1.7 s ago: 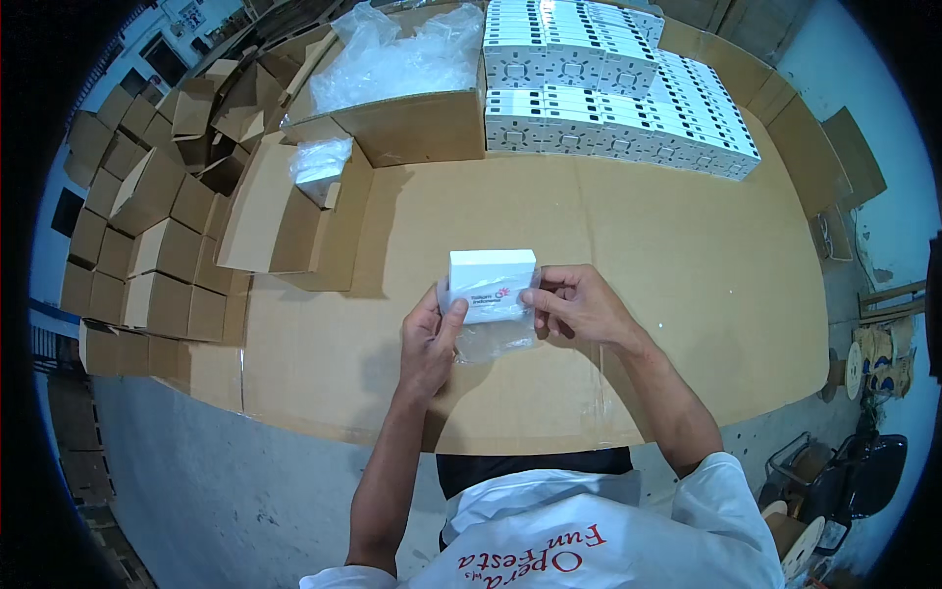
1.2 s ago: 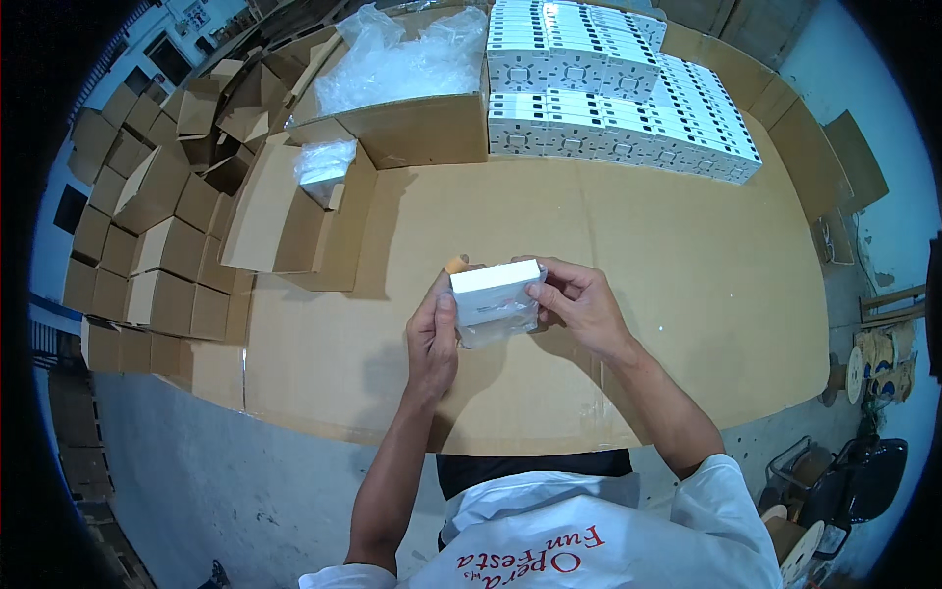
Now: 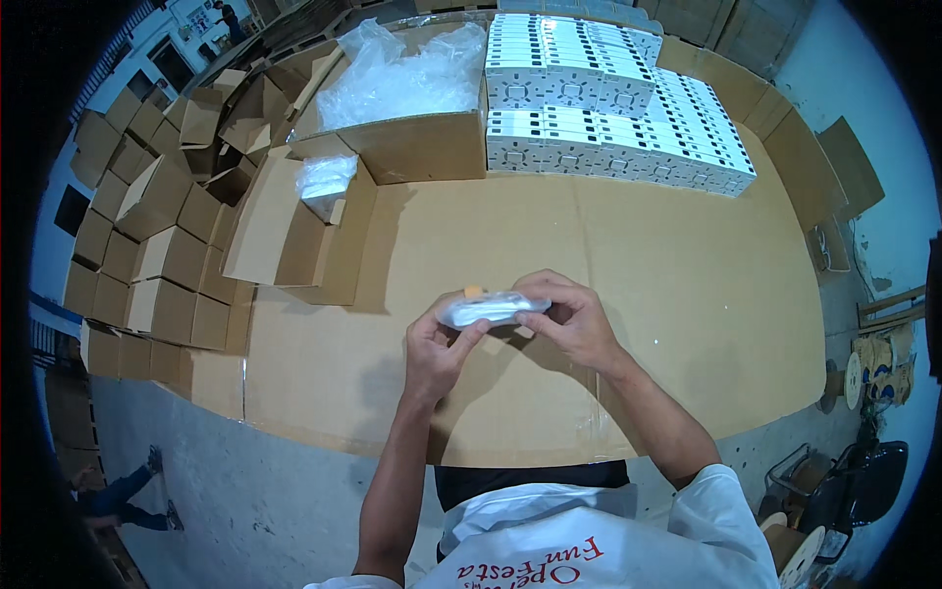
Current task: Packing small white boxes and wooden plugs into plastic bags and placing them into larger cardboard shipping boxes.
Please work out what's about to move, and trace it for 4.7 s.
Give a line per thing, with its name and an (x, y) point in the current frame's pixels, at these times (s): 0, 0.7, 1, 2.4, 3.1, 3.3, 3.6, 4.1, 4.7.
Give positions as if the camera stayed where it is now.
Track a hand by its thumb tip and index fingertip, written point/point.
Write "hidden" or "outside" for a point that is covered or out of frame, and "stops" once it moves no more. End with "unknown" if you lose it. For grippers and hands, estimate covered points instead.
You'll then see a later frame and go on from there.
white box in clear plastic bag: (493, 309) (507, 323) (497, 314) (384, 197) (309, 193) (301, 202) (316, 217) (335, 210) (317, 202)
left hand: (483, 327)/(475, 292) (477, 325)/(488, 319) (454, 296)/(475, 311) (429, 331)/(418, 303) (405, 332)/(398, 318) (399, 334)/(393, 318) (402, 339)/(396, 322) (428, 326)/(424, 309) (484, 269)/(484, 256)
right hand: (523, 316)/(512, 293) (534, 331)/(524, 325) (532, 306)/(519, 294) (365, 229)/(370, 214) (280, 217)/(275, 196) (270, 225)/(252, 210) (283, 235)/(264, 224) (304, 221)/(312, 210) (625, 3)/outside

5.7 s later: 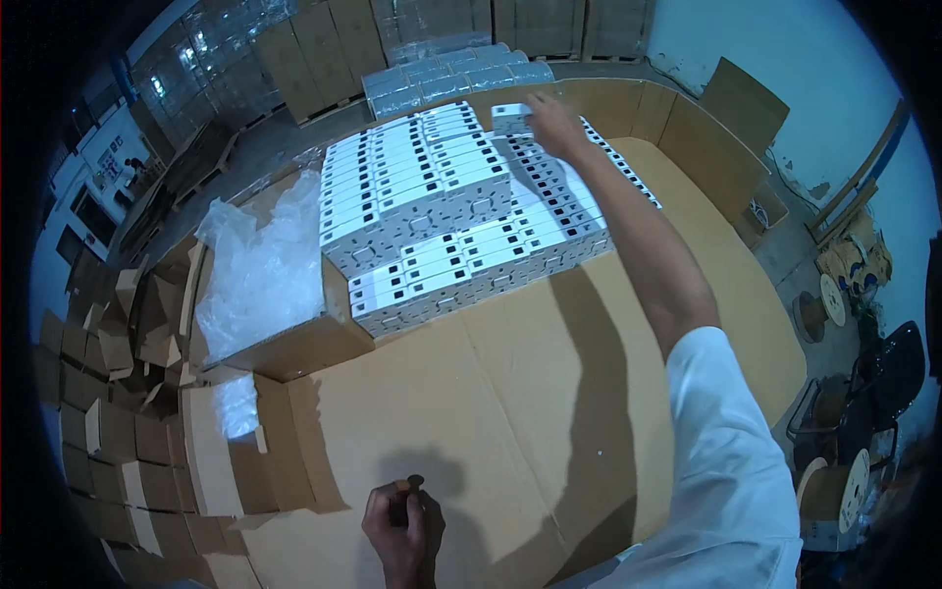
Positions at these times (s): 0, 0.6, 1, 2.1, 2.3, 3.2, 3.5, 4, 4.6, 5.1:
small white box with logo: (514, 119) (507, 366) (441, 504) (431, 468) stops
clear plastic bag: hidden hidden hidden hidden hidden hidden (233, 292) (168, 363) outside (459, 578)
left hand: (411, 495)/(405, 486) (405, 542)/(399, 533) (382, 555)/(396, 533) (403, 534)/(378, 512) (406, 539)/(379, 510) (233, 338)/(230, 308) (243, 307)/(240, 303) (143, 384)/(147, 370) outside/(396, 584) (427, 574)/(414, 559)
right hand: (530, 115)/(526, 103) (519, 431)/(510, 408) (453, 561)/(435, 553) (446, 521)/(435, 501) (444, 524)/(435, 502) (422, 524)/(411, 482) (423, 522)/(413, 476) (441, 535)/(435, 496) outside/(450, 562) (482, 574)/(484, 568)

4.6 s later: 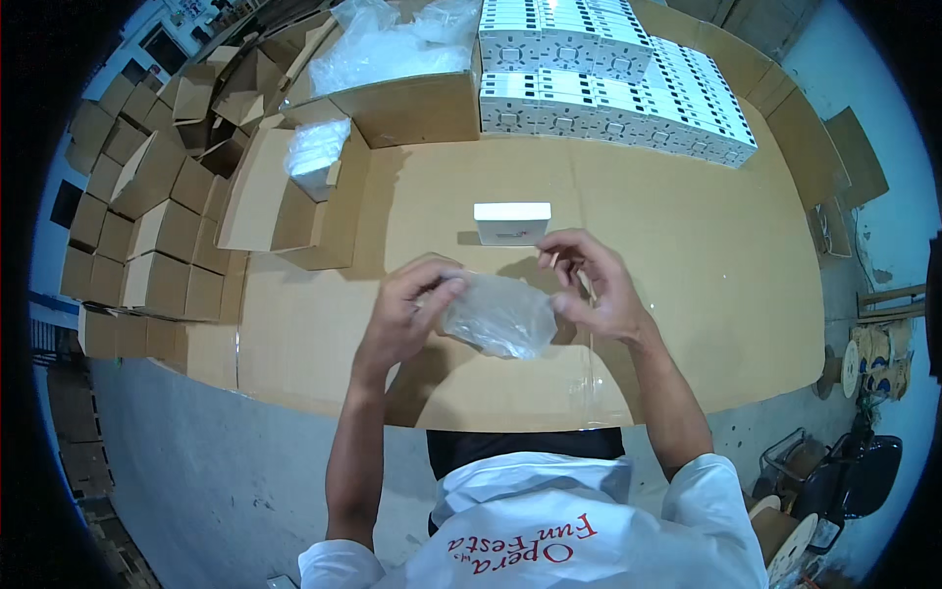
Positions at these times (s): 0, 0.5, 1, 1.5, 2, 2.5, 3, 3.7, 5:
small white box with logo: (512, 222) (512, 222) (512, 222) (512, 222) (512, 222) (512, 222) (507, 224) (544, 218) (502, 260)
clear plastic bag: (497, 314) (525, 310) (518, 340) (518, 344) (519, 333) (507, 299) (495, 287) (499, 278) (496, 265)
left hand: (457, 284)/(459, 280) (487, 298)/(483, 272) (491, 306)/(493, 284) (476, 305)/(486, 287) (485, 304)/(490, 291) (504, 326)/(498, 273) (496, 319)/(497, 284) (492, 308)/(491, 277) (488, 266)/(485, 250)
right hand: (556, 296)/(551, 246) (556, 307)/(560, 300) (550, 315)/(534, 294) (552, 297)/(554, 297) (540, 300)/(556, 303) (545, 279)/(553, 280) (526, 228)/(519, 200) (578, 206)/(584, 204) (543, 246)/(541, 230)

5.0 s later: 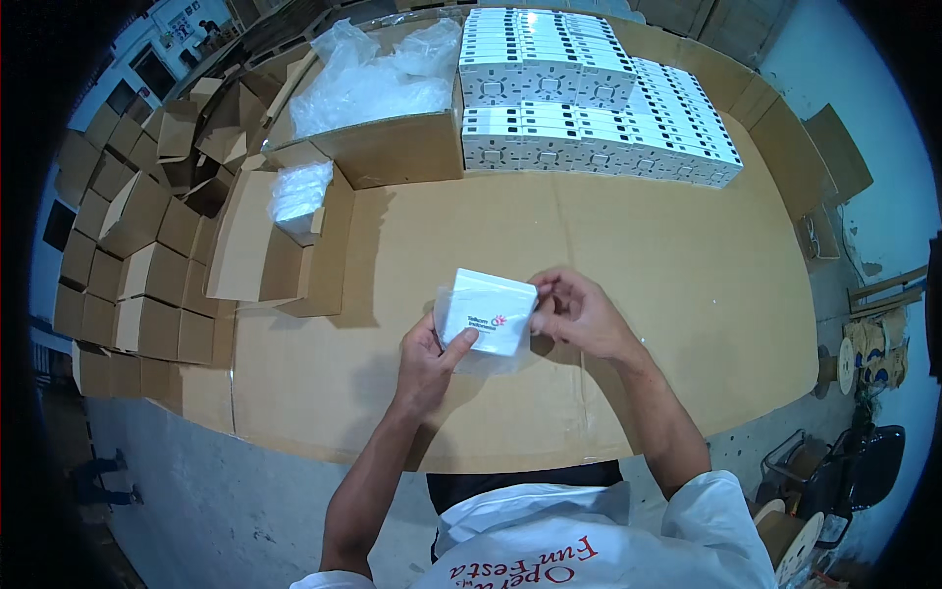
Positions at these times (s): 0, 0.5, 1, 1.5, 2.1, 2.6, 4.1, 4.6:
small white box with logo: (490, 312) (502, 321) (492, 320) (488, 325) (493, 321) (493, 329) (251, 228) (260, 246)
clear plastic bag: (484, 331) (498, 324) (493, 320) (489, 325) (492, 332) (493, 324) (257, 223) (264, 242)
left hand: (477, 332)/(473, 313) (465, 321)/(477, 303) (449, 314)/(469, 293) (475, 342)/(471, 310) (464, 363)/(472, 350) (457, 325)/(468, 320) (390, 356)/(384, 336) (367, 371)/(368, 354)
right hand: (530, 314)/(528, 295) (526, 318)/(518, 301) (530, 318)/(515, 308) (529, 326)/(511, 315) (535, 357)/(519, 354) (531, 324)/(526, 308) (241, 258)/(242, 242) (232, 274)/(230, 257)

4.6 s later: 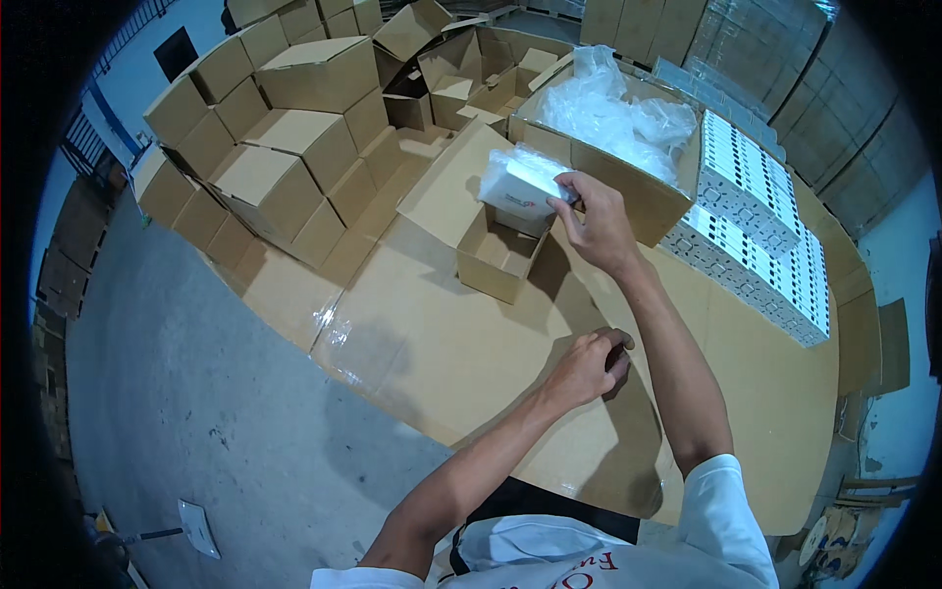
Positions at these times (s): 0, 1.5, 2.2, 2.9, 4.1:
small white box with logo: hidden hidden (805, 215) (773, 267) (672, 333)
left hand: (624, 359)/(624, 345) (675, 337)/(677, 325) (719, 331)/(719, 325) (687, 339)/(685, 329) (688, 344)/(689, 314)
right hand: (552, 200)/(558, 183) (724, 197)/(727, 174) (829, 235)/(836, 218) (804, 288)/(812, 273) (719, 359)/(732, 345)

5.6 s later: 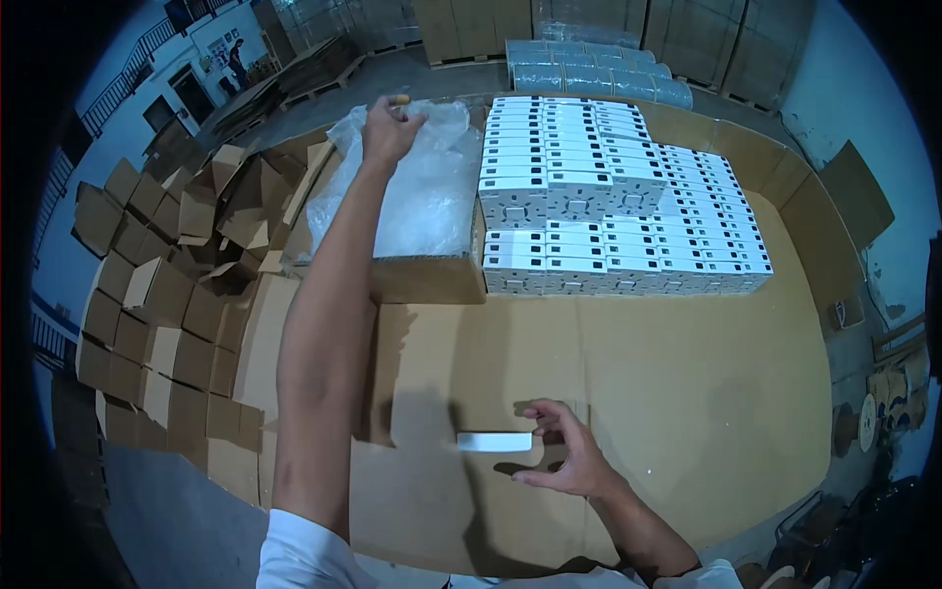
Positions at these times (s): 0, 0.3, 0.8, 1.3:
clear plastic bag: (427, 125) (406, 240) (490, 558) (489, 566)
left hand: (429, 121)/(402, 108) (395, 231)/(374, 187) (481, 562)/(467, 549) (475, 553)/(466, 535)
right hand: (516, 480)/(532, 406) (535, 485)/(558, 417) (498, 573)/(503, 557) outside/(523, 555)

